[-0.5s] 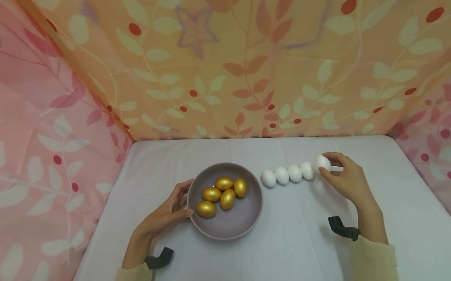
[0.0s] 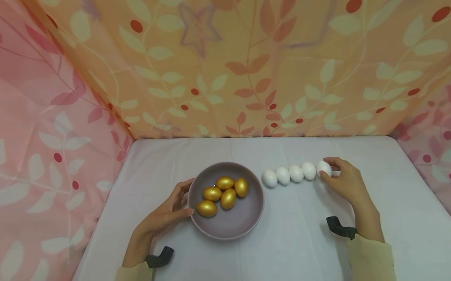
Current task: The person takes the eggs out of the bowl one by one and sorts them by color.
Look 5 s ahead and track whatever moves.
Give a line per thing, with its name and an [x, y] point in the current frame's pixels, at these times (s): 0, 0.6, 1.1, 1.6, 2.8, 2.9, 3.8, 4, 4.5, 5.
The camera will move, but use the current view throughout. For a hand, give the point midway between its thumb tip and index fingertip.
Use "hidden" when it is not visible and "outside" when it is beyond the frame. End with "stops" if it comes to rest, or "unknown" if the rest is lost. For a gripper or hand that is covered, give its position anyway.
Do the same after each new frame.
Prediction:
right hand: [322, 167] [321, 168] [321, 169] [318, 165] [232, 182] [230, 186] [226, 209] [222, 211] [226, 212] [227, 198]

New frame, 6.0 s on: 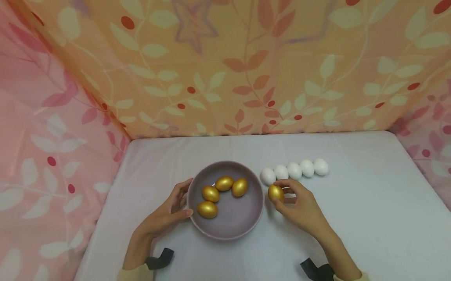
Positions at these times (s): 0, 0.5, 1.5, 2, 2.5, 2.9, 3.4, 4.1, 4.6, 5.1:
golden egg: [224, 183] [224, 183] [224, 183] [224, 183] [224, 183] [224, 183] [222, 185] [221, 185] [228, 177] [244, 177]
right hand: [274, 194] [275, 199] [270, 187] [250, 182] [235, 184] [224, 185] [220, 187] [219, 188] [225, 180] [242, 181]

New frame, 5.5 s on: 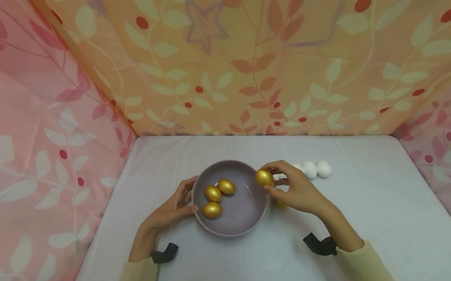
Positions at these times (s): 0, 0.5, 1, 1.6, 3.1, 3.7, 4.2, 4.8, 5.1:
golden egg: [265, 179] [283, 182] [294, 190] [294, 195] hidden hidden hidden hidden [293, 194]
right hand: [263, 181] [282, 184] [292, 191] [292, 196] [250, 174] [228, 180] [223, 187] stops

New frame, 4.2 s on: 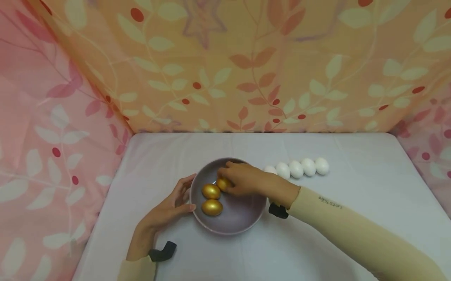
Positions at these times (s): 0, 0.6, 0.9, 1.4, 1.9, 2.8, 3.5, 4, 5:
golden egg: [223, 184] [222, 184] [222, 184] [226, 181] [243, 173] [287, 179] [305, 182] stops
right hand: [221, 185] [219, 186] [219, 187] [223, 183] [240, 176] [286, 181] [305, 183] stops

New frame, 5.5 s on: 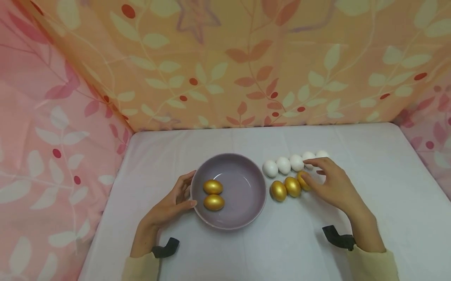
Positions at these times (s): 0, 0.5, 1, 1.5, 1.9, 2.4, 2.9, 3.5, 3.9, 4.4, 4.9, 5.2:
golden egg: [213, 187] [213, 187] [213, 187] [213, 187] [213, 187] [210, 187] [210, 188] [211, 188] [219, 182] [239, 180] [258, 173] [262, 173]
right hand: [302, 170] [276, 168] [248, 172] [228, 179] [213, 179] [207, 186] [205, 190] [208, 193] [215, 185] [237, 183] [256, 177] [260, 176]

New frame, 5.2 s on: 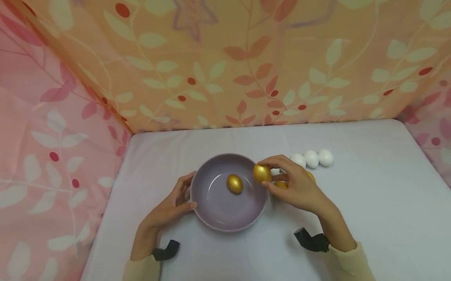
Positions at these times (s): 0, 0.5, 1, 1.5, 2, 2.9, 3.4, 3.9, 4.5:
golden egg: [262, 173] [281, 168] [306, 166] [318, 168] [321, 171] [320, 178] stops
right hand: [261, 177] [280, 172] [306, 168] [317, 168] [320, 172] [316, 178] [316, 171] [282, 168] [243, 174]

